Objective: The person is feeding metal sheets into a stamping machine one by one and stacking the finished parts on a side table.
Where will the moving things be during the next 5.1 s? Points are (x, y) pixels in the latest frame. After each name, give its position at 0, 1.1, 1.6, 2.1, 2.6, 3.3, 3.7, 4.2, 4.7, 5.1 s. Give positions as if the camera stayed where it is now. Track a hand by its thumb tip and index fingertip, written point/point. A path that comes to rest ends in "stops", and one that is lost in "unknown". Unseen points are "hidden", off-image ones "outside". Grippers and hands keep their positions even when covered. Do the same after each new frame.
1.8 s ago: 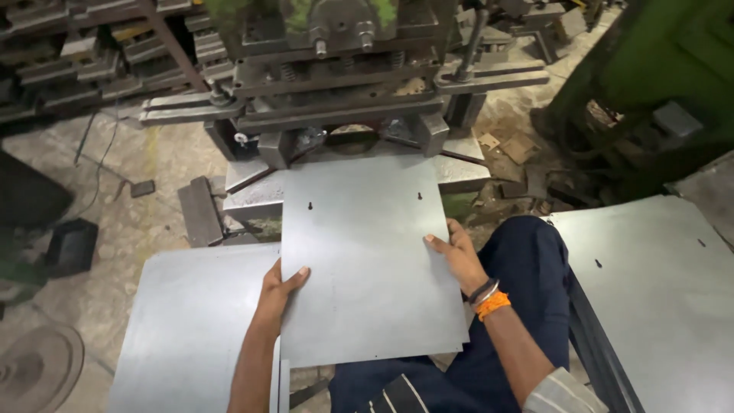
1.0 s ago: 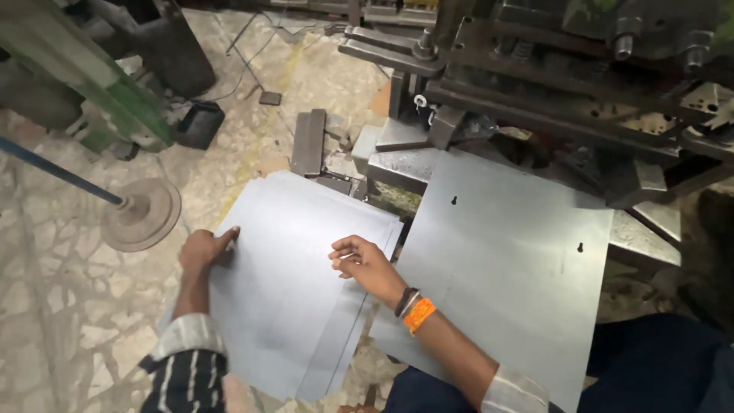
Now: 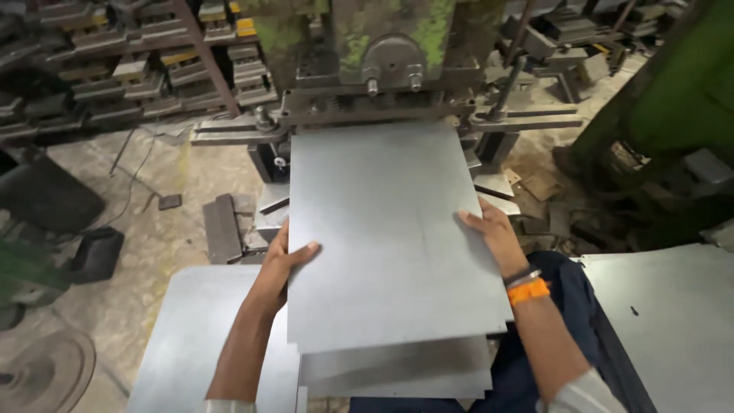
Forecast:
grey metal sheet: (390, 235) (385, 190) (387, 191) (387, 194) (386, 272) (398, 288) (394, 289) (397, 277) (389, 298) (389, 298)
grey metal sheet: (201, 344) (201, 344) (201, 344) (201, 344) (201, 344) (201, 344) (201, 344) (201, 344) (201, 344) (214, 370)
left hand: (317, 247)/(303, 214) (320, 179)/(312, 170) (324, 179)/(314, 168) (320, 180)/(311, 170) (324, 280)/(308, 257) (331, 274)/(324, 276) (331, 270)/(324, 281) (333, 265)/(331, 274) (238, 282)/(222, 281) (126, 341)/(118, 370)
right hand: (457, 213)/(459, 195) (449, 161)/(450, 150) (453, 163)/(454, 155) (446, 159)/(454, 145) (451, 261)/(467, 241) (462, 267)/(464, 256) (454, 267)/(457, 262) (453, 258)/(459, 251) (263, 282)/(265, 273) (244, 309)/(248, 300)

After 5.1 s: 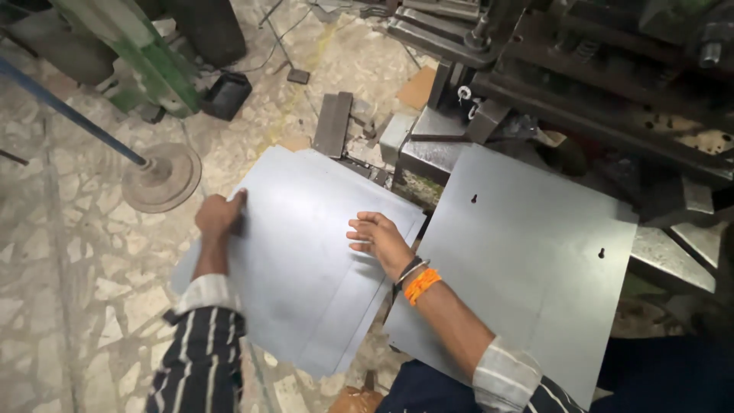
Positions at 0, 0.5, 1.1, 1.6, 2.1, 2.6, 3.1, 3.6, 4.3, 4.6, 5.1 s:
grey metal sheet: (304, 258) (385, 218) (626, 219) (621, 160) (620, 157) (611, 156) (589, 168) (520, 252) (541, 354) stops
grey metal sheet: hidden (332, 197) (332, 197) (332, 197) (332, 197) (332, 197) (332, 197) (332, 197) (300, 255) (341, 228) (566, 225)
left hand: (242, 193)/(227, 212) (289, 165)/(290, 173) (490, 186)/(467, 151) (501, 120)/(493, 105) (508, 119)/(497, 105) (501, 118)/(490, 105) (503, 121)/(492, 106) (404, 192)/(389, 168) (255, 196)/(240, 205) (265, 156)/(254, 166) (478, 208)/(470, 204)
right hand: (358, 224)/(361, 215) (470, 261)/(448, 239) (659, 255)/(665, 238) (670, 176)/(676, 166) (673, 171)/(678, 170) (672, 171)/(680, 169) (673, 177)/(700, 158) (613, 267)/(655, 244) (389, 253)/(384, 229) (438, 252)/(422, 245) (662, 261)/(671, 237)

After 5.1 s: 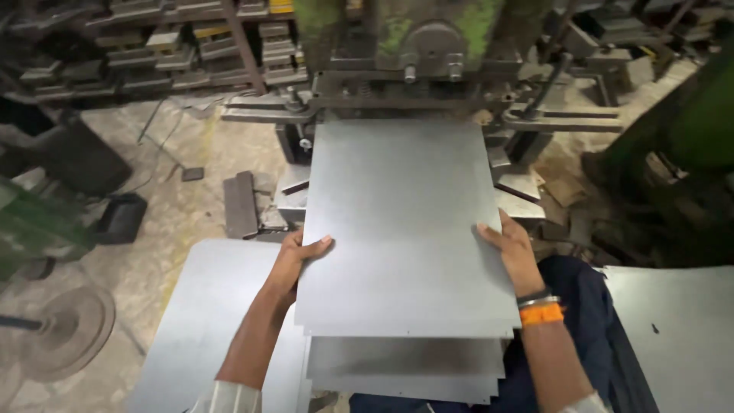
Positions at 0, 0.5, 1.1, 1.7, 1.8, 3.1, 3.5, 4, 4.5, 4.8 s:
grey metal sheet: (404, 227) (423, 205) (422, 186) (419, 183) (418, 185) (438, 318) stops
grey metal sheet: (206, 321) (206, 321) (206, 321) (206, 321) (206, 321) (206, 321) (204, 359) (324, 275) (424, 218) (427, 222)
left hand: (329, 241)/(327, 240) (343, 215)/(337, 206) (353, 176)/(344, 169) (347, 175)/(340, 172) (347, 178)/(340, 175) (239, 281)/(206, 270) (118, 334)/(109, 356) (227, 266)/(238, 260) (349, 223)/(342, 197) (333, 225)/(332, 210)
right hand: (476, 226)/(478, 206) (488, 193)/(493, 189) (481, 169)/(483, 158) (477, 171)/(481, 161) (477, 169)/(483, 160) (294, 302)/(285, 278) (277, 327)/(268, 314) (404, 278)/(406, 249) (498, 195)/(498, 178) (504, 205)/(503, 187)

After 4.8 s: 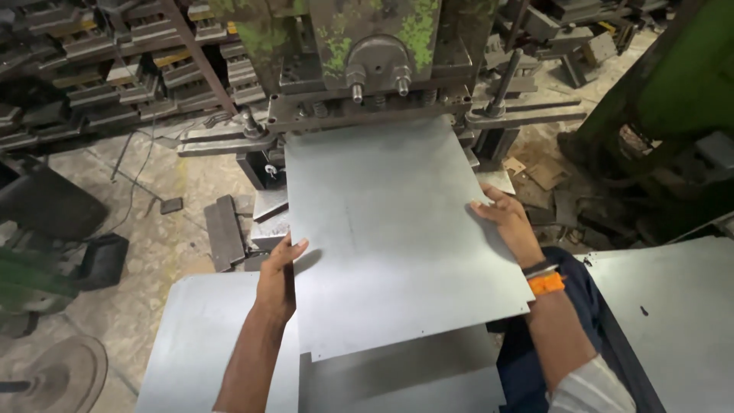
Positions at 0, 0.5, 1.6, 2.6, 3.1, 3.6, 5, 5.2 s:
grey metal sheet: (396, 235) (383, 201) (384, 204) (380, 327) stops
grey metal sheet: (201, 344) (201, 344) (201, 344) (201, 344) (223, 391) (208, 354) (381, 208) (381, 209)
left hand: (300, 249)/(299, 232) (315, 197)/(307, 183) (314, 196)/(308, 188) (231, 312)/(222, 299) (135, 370)/(125, 402) (104, 345)/(116, 352) (318, 204)/(305, 190) (319, 202)/(304, 189)
right hand: (475, 204)/(473, 185) (450, 167)/(453, 151) (448, 168)/(452, 156) (361, 284)/(357, 258) (231, 363)/(229, 343) (298, 332)/(300, 314) (447, 176)/(447, 164) (446, 173)/(448, 163)

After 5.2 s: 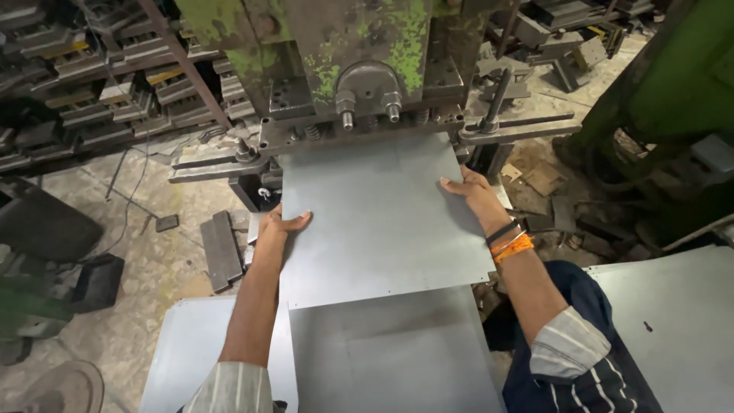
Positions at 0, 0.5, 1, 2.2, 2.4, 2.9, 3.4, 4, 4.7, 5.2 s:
grey metal sheet: (378, 218) (373, 220) (374, 215) (382, 348) stops
grey metal sheet: (195, 350) (195, 350) (195, 350) (195, 350) (195, 350) outside (282, 346) (386, 269) (372, 228) (374, 223)
left hand: (314, 213)/(297, 199) (308, 212)/(298, 201) (307, 210)/(295, 200) (217, 360)/(206, 349) (177, 400)/outside outside (172, 395)/(179, 352) (318, 296)/(305, 265) (307, 229)/(296, 215) (313, 223)/(300, 213)
right hand: (445, 180)/(446, 169) (435, 180)/(437, 169) (437, 183)/(440, 170) (260, 383)/(254, 363) outside/(209, 389) (221, 404)/(216, 383) (381, 327)/(383, 288) (467, 242)/(465, 216) (441, 201)/(441, 181) (437, 200)/(438, 180)

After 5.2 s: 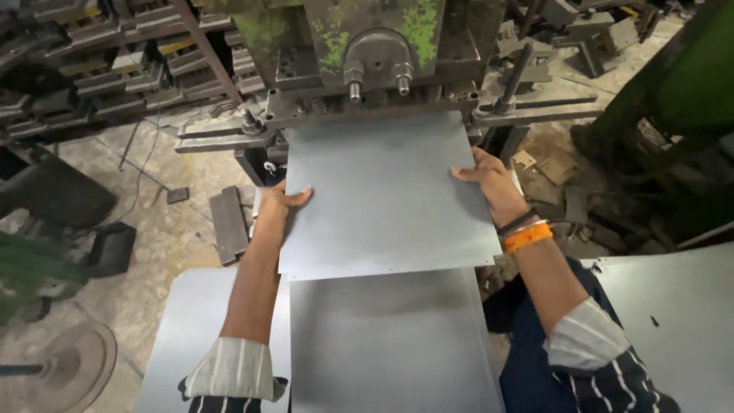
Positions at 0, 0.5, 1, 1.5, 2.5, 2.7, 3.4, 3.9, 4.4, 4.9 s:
grey metal sheet: (382, 195) (381, 196) (377, 202) (377, 325) (371, 403) stops
grey metal sheet: (195, 338) (195, 338) (195, 338) (195, 338) (219, 394) (173, 409) (316, 310) (386, 252) (372, 216) (374, 214)
left hand: (319, 194)/(306, 184) (315, 193)/(305, 182) (314, 193)/(301, 185) (305, 331)/(288, 296) (146, 356)/(109, 386) (99, 357)/(92, 385) (147, 313)/(208, 306) (307, 263)/(297, 234) (299, 215)/(291, 192) (301, 209)/(291, 197)
right hand: (449, 172)/(451, 153) (446, 170)/(449, 152) (453, 169)/(459, 150) (463, 299)/(469, 262) (252, 386)/(237, 373) (232, 399)/(215, 388) (408, 290)/(407, 271) (471, 213)/(469, 209) (443, 174)/(445, 164) (445, 172)/(448, 162)

